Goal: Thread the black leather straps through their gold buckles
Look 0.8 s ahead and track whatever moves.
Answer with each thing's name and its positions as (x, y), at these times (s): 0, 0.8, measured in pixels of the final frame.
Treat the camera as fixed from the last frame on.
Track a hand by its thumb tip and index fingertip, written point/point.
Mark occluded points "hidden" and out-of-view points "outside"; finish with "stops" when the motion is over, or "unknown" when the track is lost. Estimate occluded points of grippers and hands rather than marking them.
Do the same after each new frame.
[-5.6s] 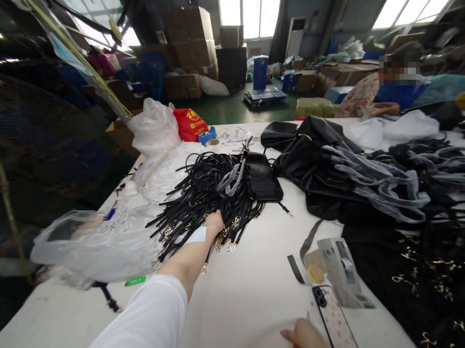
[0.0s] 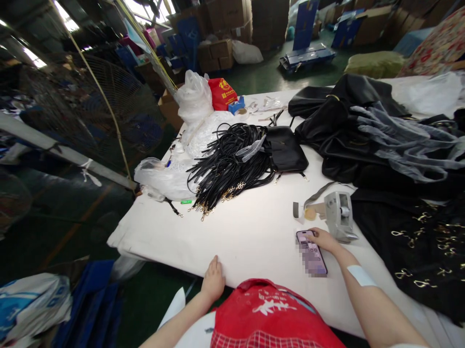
smartphone in patterned case: (311, 252) (321, 234)
right hand: (305, 233)/(307, 233) (316, 239)/(322, 237)

